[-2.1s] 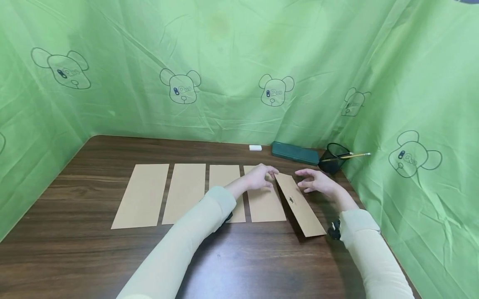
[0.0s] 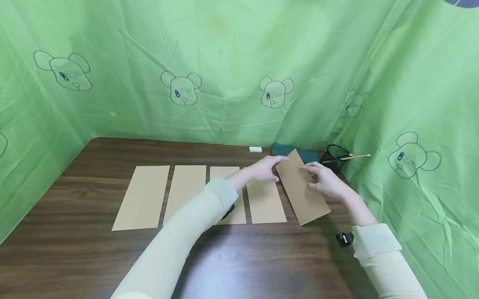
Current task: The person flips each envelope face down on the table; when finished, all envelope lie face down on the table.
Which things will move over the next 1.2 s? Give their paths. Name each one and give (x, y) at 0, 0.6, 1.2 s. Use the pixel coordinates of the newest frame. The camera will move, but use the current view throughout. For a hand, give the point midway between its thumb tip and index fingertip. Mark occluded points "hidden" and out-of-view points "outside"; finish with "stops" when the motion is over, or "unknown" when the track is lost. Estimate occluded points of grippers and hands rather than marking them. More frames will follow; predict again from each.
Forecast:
left hand: (284, 169) (282, 190) (281, 200)
right hand: (305, 176) (305, 183) (303, 188)

